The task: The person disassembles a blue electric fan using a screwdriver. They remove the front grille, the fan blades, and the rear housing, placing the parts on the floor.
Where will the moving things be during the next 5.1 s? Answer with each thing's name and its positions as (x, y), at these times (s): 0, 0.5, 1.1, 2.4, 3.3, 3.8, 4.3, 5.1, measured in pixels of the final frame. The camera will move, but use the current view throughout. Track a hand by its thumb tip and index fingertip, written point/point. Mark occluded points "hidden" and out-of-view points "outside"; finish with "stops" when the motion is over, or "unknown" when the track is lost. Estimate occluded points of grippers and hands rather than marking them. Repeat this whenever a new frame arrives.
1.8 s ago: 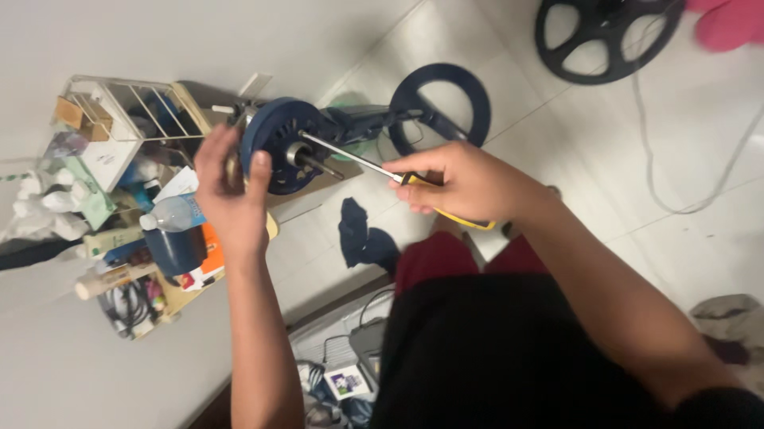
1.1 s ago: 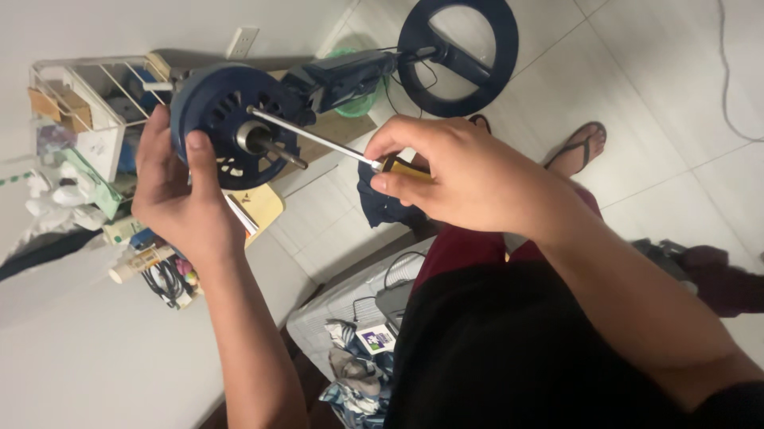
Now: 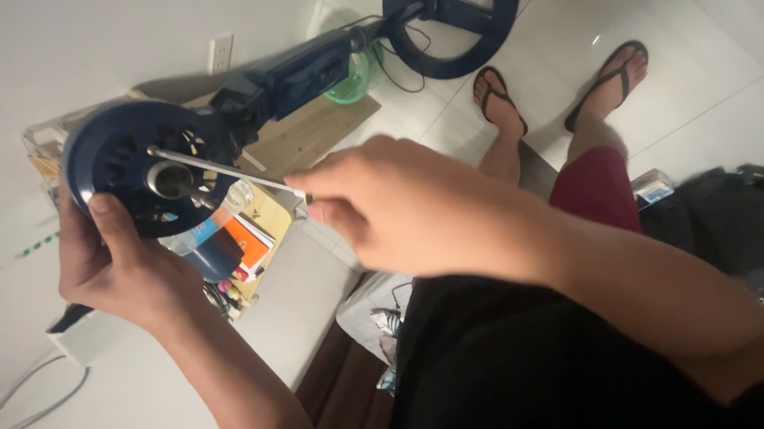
yellow and black screwdriver: (301, 194) (346, 224) (327, 293) (303, 261) (303, 259) (297, 264) (279, 274) (266, 292)
blue stand fan with exposed motor: (153, 167) (173, 175) (136, 243) (107, 250) (110, 252) (105, 264) (106, 269) (108, 252)
left hand: (100, 193)/(80, 165) (129, 201)/(83, 176) (117, 254)/(80, 233) (117, 253)/(81, 240) (119, 258)/(86, 242) (109, 271)/(78, 253) (107, 273)/(75, 260) (104, 259)/(67, 245)
right hand: (327, 214)/(298, 183) (349, 259)/(347, 208) (302, 282)/(310, 270) (308, 297)/(320, 239) (294, 273)/(327, 262) (297, 291)/(325, 255) (282, 299)/(301, 257) (258, 326)/(289, 265)

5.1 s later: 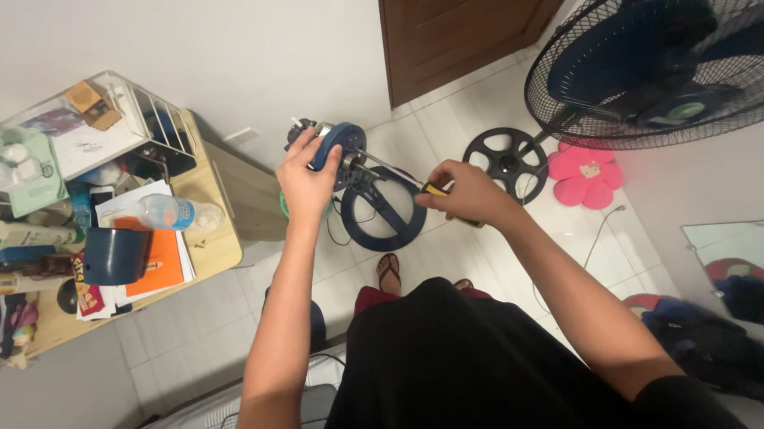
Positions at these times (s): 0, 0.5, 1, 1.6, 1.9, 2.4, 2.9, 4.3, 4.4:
yellow and black screwdriver: (425, 187) (426, 187) (426, 177) (437, 176) (433, 190) (434, 187) (436, 178) (479, 196) (487, 205)
right hand: (421, 194)/(433, 186) (426, 173)/(427, 196) (427, 180)/(431, 186) (438, 184)/(444, 178) (434, 184)/(441, 192) (433, 178)/(447, 205) (434, 184)/(442, 182) (483, 196)/(480, 206) (491, 207)/(488, 216)

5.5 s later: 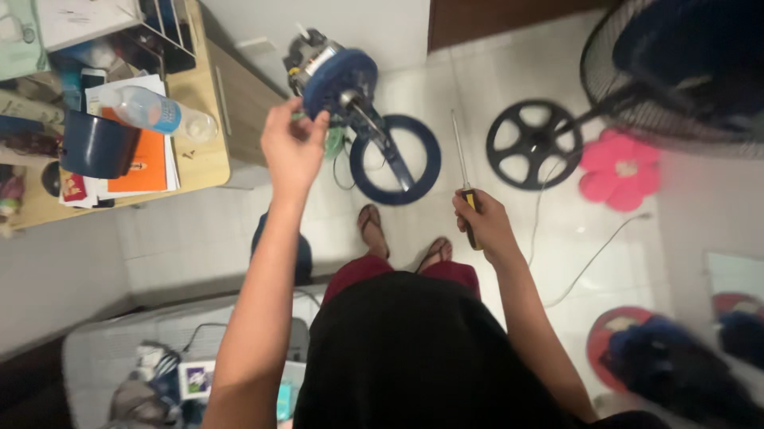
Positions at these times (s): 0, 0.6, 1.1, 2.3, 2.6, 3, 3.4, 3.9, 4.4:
yellow and black screwdriver: (467, 191) (483, 218) (479, 215) (412, 106) (405, 108) (423, 109) (407, 108) (409, 111) (414, 109)
blue stand fan with exposed motor: (338, 86) (327, 84) (326, 80) (355, 91) (353, 92) (355, 87) (336, 89) (336, 88) (342, 89)
left hand: (324, 116)/(302, 103) (325, 103)/(313, 92) (323, 99)/(313, 90) (361, 71)/(361, 53) (370, 70)/(368, 49) (370, 71)/(358, 46) (365, 81)/(332, 40) (358, 83)/(329, 41) (363, 81)/(337, 43)
right hand: (457, 199)/(455, 197) (474, 223)/(471, 223) (471, 223)/(469, 219) (397, 103)/(397, 85) (390, 105)/(391, 92) (400, 107)/(407, 91) (389, 108)/(397, 94) (393, 105)/(398, 94) (396, 104)/(401, 95)

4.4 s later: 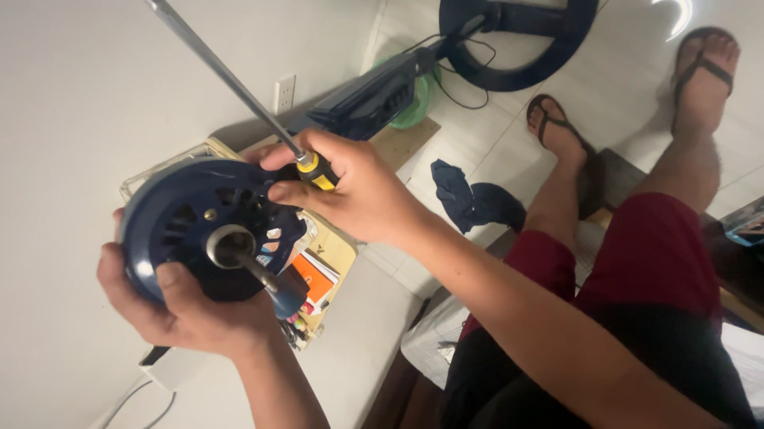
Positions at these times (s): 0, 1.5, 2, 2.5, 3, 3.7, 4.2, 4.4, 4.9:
yellow and black screwdriver: (307, 160) (396, 208) (399, 224) (345, 259) (386, 280) (463, 355) (465, 343) (459, 336) (460, 377)
blue stand fan with exposed motor: (212, 231) (91, 270) stops
left hand: (170, 268)/(109, 244) (293, 273)/(290, 267) (297, 239)/(298, 235) (351, 247)/(352, 238) (364, 313)/(361, 299) (464, 387)/(456, 372) (468, 411)/(459, 395) (472, 416)/(460, 399) (486, 385)/(472, 372)
right hand: (273, 193)/(269, 168) (398, 227)/(411, 218) (401, 242)/(412, 227) (353, 281)/(359, 256) (402, 300)/(395, 278) (486, 369)/(475, 353) (483, 356)/(474, 336) (482, 347)/(471, 329) (479, 391)/(456, 367)

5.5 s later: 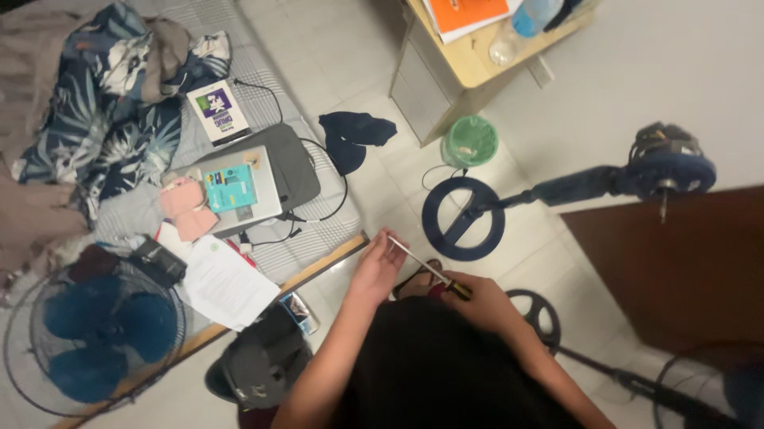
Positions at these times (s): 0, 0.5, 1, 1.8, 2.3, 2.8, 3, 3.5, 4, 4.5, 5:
yellow and black screwdriver: (448, 282) (466, 277) (487, 286) (486, 270) (516, 213) (515, 151) (517, 126) (523, 103) (543, 77) (554, 75) (580, 102)
left hand: (381, 235)/(388, 233) (403, 215)/(410, 218) (422, 215)/(426, 221) (427, 206)/(434, 209) (459, 196)/(462, 193) (497, 144)/(503, 147) (499, 106)/(501, 111) (477, 30)/outside outside outside outside
right hand: (446, 299)/(443, 277) (459, 290)/(459, 271) (483, 297)/(493, 289) (480, 282)/(488, 270) (502, 211)/(495, 219) (506, 146)/(498, 157) (504, 126)/(498, 132) (509, 104)/(504, 109) (520, 76)/(525, 78) (526, 71)/(532, 75) (554, 94)/(558, 95)

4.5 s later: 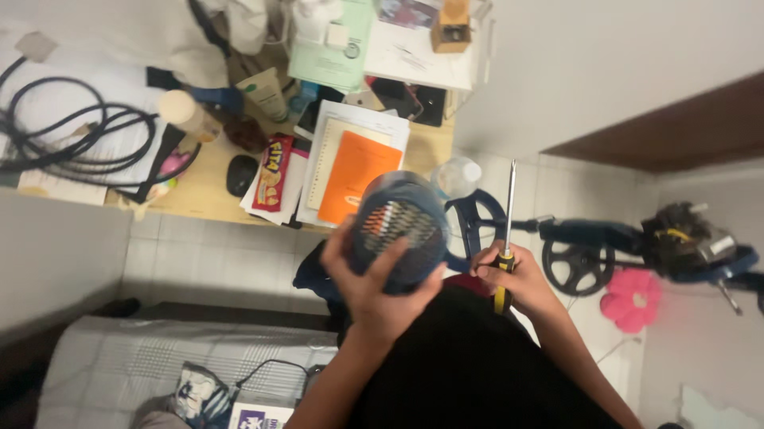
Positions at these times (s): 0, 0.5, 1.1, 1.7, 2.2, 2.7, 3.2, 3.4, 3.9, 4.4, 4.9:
yellow and black screwdriver: (506, 254) (555, 270) (615, 325) (728, 389) (751, 407) (758, 396) (741, 379) (738, 374) (739, 375) (743, 379) (748, 376)
blue stand fan with exposed motor: (692, 247) (692, 247) (692, 247) (692, 247) (692, 247) (743, 326) (727, 341) (720, 337) (716, 339) (723, 341) (736, 342)
blue plastic rear motor housing: (398, 232) (378, 216) (558, 245) (617, 231) (570, 198) (662, 259) (721, 296) (746, 296) outside outside outside
left hand: (433, 263)/(396, 239) (359, 255)/(311, 226) (449, 258)/(449, 207) (523, 213)/(544, 204) (505, 196)/(523, 177) (596, 231)/(619, 210) (624, 275)/(663, 247) (646, 275)/(681, 243) (679, 294)/(701, 251) (679, 287)/(700, 244) (684, 291)/(700, 248)
right hand: (480, 270)/(486, 267) (525, 278)/(529, 274) (582, 330)/(585, 325) (692, 381)/(696, 378) (718, 399)/(721, 393) (741, 384)/(734, 379) (734, 366)/(728, 362) (731, 363)/(725, 360) (733, 364)/(725, 360) (736, 368)/(727, 363) (740, 365)/(730, 361)

